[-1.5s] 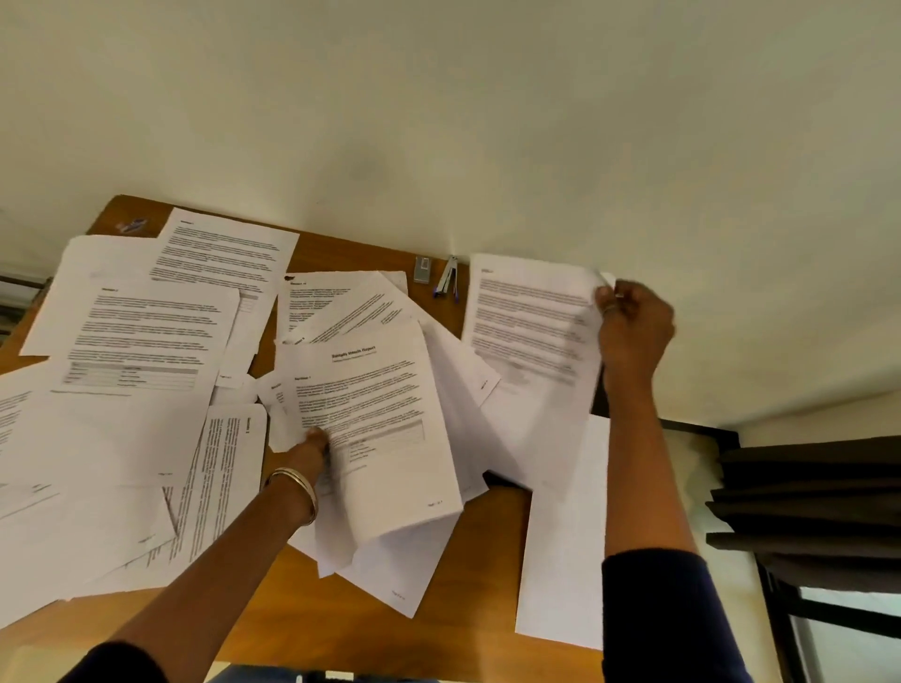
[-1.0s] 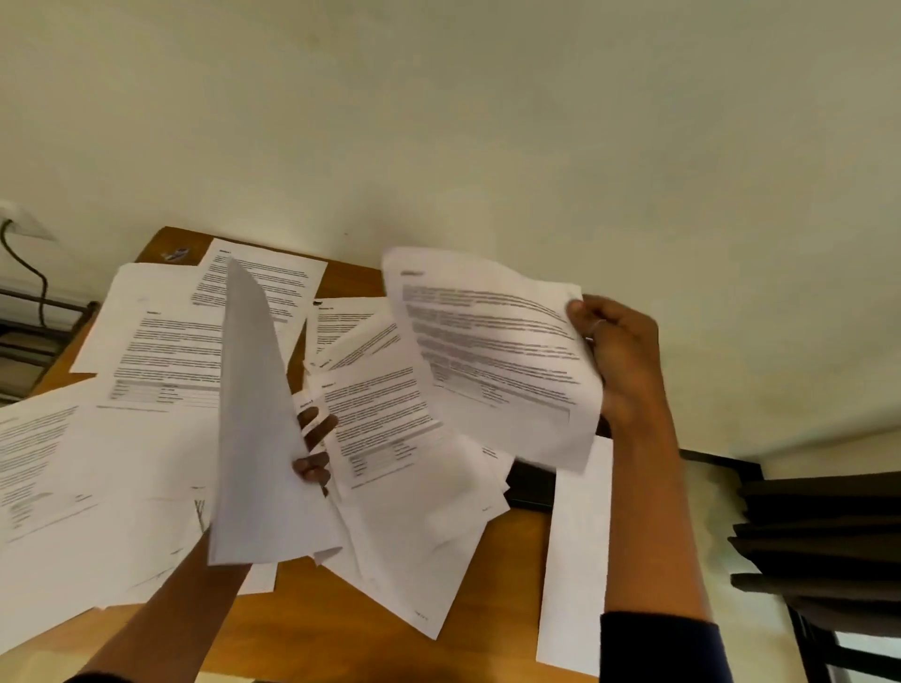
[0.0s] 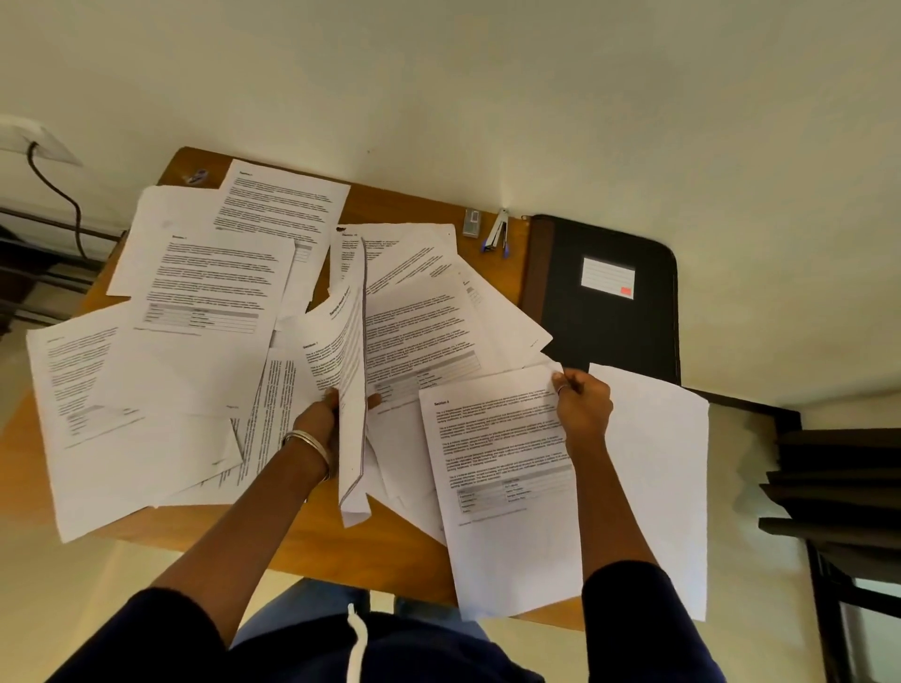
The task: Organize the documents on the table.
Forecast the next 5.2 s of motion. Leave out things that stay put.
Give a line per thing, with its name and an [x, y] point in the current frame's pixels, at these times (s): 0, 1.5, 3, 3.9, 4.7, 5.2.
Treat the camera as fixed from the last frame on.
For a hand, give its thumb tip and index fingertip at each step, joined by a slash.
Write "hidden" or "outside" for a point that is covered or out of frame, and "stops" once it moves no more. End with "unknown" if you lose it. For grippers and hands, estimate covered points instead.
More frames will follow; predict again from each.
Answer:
stack of printed pages with title page: [339, 373] [464, 401] [387, 372] [648, 363] [465, 385] [443, 310]
printed sheet: [504, 486] [554, 446] [442, 423] [420, 397] hidden hidden
left hand: [339, 386]/[363, 390] [416, 362]/[424, 366] [350, 335]/[363, 327] [378, 338]/[388, 336] [414, 368]/[417, 339] [353, 290]/[292, 235]
right hand: [560, 370]/[558, 372] [624, 321]/[612, 347] [537, 322]/[533, 332] [616, 415]/[635, 400] [520, 401]/[545, 367] [497, 340]/[520, 308]

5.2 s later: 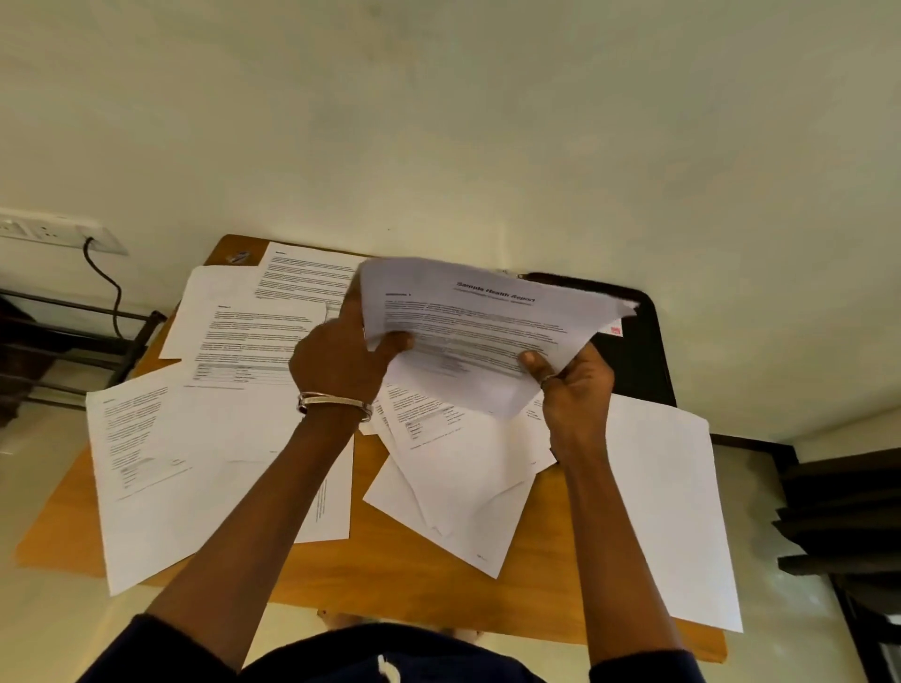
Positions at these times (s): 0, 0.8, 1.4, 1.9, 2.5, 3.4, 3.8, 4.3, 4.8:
stack of printed pages with title page: [481, 335] [443, 359] [442, 406] [391, 450] [301, 440] [265, 423] [299, 413] stops
printed sheet: [450, 439] [450, 439] [450, 439] [450, 439] [450, 418] [457, 413] [490, 413] [543, 414] [543, 414]
printed sheet: hidden hidden hidden hidden hidden [363, 400] [363, 400] [430, 410] [462, 415]
left hand: [410, 323]/[360, 284] [398, 375]/[369, 354] [402, 394]/[409, 391] [361, 455]/[354, 445] [272, 472]/[263, 462] [272, 455]/[266, 458] [291, 446]/[285, 458] unknown
right hand: [525, 357]/[542, 330] [475, 394]/[490, 375] [492, 409]/[495, 396] [448, 435]/[443, 405] [484, 396]/[510, 375] [500, 399]/[517, 375] unknown

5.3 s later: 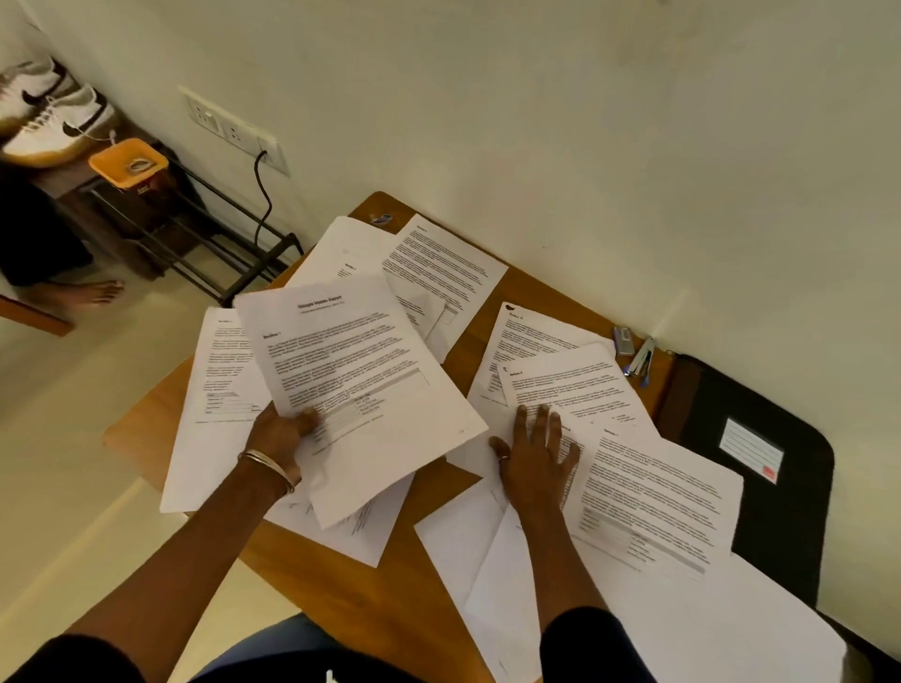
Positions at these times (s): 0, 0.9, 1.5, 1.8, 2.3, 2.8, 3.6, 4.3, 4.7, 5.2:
stack of printed pages with title page: [360, 390] [389, 404] [426, 464] [473, 508] [504, 511] [495, 529] [546, 465] [395, 395] [391, 383] [488, 411]
printed sheet: [648, 542] [648, 542] [648, 542] [648, 542] [648, 542] [648, 542] [648, 542] [665, 587] [639, 593] [611, 570]
printed sheet: [563, 500] [564, 556] [570, 611] hidden hidden hidden hidden outside [603, 642] [562, 630]
left hand: [317, 414]/[311, 390] [351, 423]/[345, 397] [367, 465]/[374, 440] [434, 482]/[426, 459] [436, 453]/[434, 454] [456, 478]/[458, 459] [493, 478]/[476, 456] [374, 437]/[355, 431] [374, 427]/[355, 422] [460, 458]/[468, 447]
right hand: [496, 431]/[526, 407] [476, 510]/[500, 475] [514, 529]/[536, 488] [555, 478]/[552, 459] [566, 530]/[586, 510] [564, 521]/[585, 493] [604, 519]/[623, 499] [515, 549]/[536, 499] [494, 538]/[518, 509] [635, 573]/[686, 591]

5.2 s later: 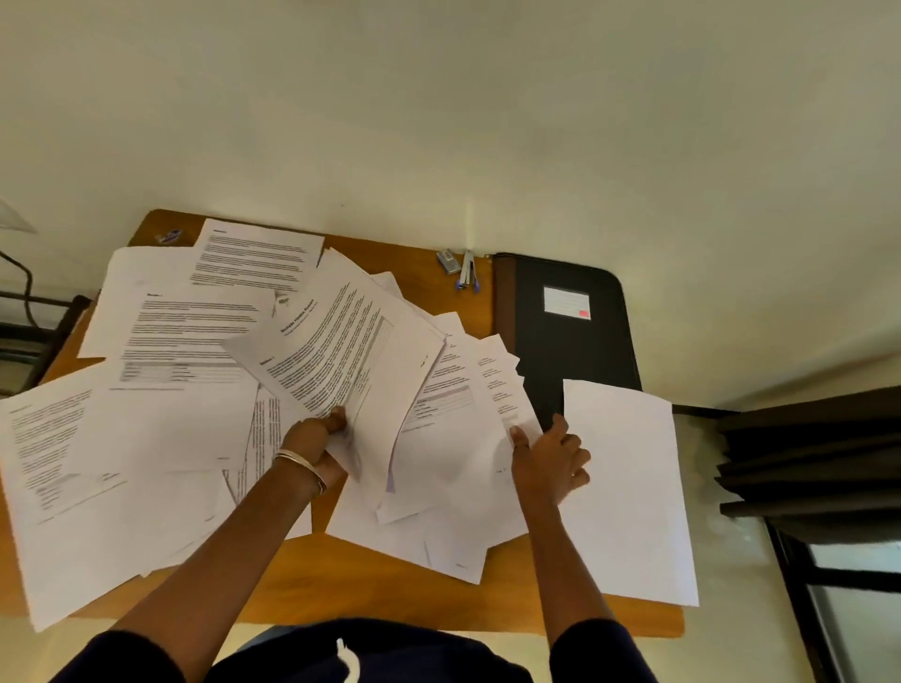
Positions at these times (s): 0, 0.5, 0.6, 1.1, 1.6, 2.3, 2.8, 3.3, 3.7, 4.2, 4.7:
stack of printed pages with title page: [349, 363] [382, 384] [377, 384] [369, 374] [249, 375] [245, 370] [222, 373] [246, 356] [311, 359] [292, 354] [344, 355]
printed sheet: [500, 437] [513, 454] [506, 449] [545, 301] [459, 430] [460, 427] [475, 351] [416, 398] [433, 395] [466, 333] [466, 333]
printed sheet: [408, 535] [408, 535] [408, 535] [408, 535] [408, 535] [408, 535] [408, 535] [408, 535] [408, 535] [419, 490] [471, 479]
left hand: [341, 414]/[346, 403] [376, 431]/[369, 412] [375, 431]/[367, 412] [368, 425]/[365, 406] [289, 416]/[312, 417] [285, 420]/[289, 410] [273, 423]/[283, 406] [294, 404]/[307, 388] [315, 408]/[315, 402] [301, 408]/[302, 398] [371, 405]/[374, 407]
right hand: [517, 429]/[556, 421] [534, 426]/[548, 428] [507, 441]/[535, 433] [619, 307]/[618, 298] [528, 417]/[529, 410] [520, 421]/[523, 416] [525, 375]/[529, 369] [459, 411]/[490, 399] [457, 412]/[481, 413] [497, 381]/[511, 396] [538, 435]/[552, 424]

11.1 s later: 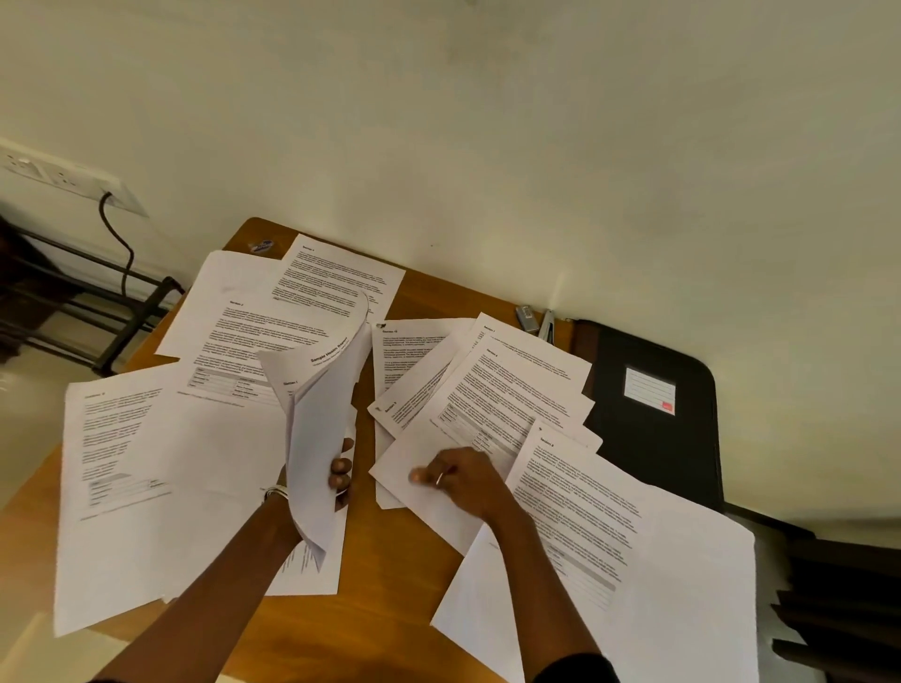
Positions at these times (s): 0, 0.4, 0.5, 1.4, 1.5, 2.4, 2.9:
stack of printed pages with title page: hidden [395, 408] [400, 414] [444, 473] [452, 480] [526, 560] [558, 605]
printed sheet: [556, 549] [556, 549] [556, 549] [556, 549] [556, 549] [469, 442] hidden
right hand: [423, 471]/[437, 476] [452, 461]/[481, 423] unknown

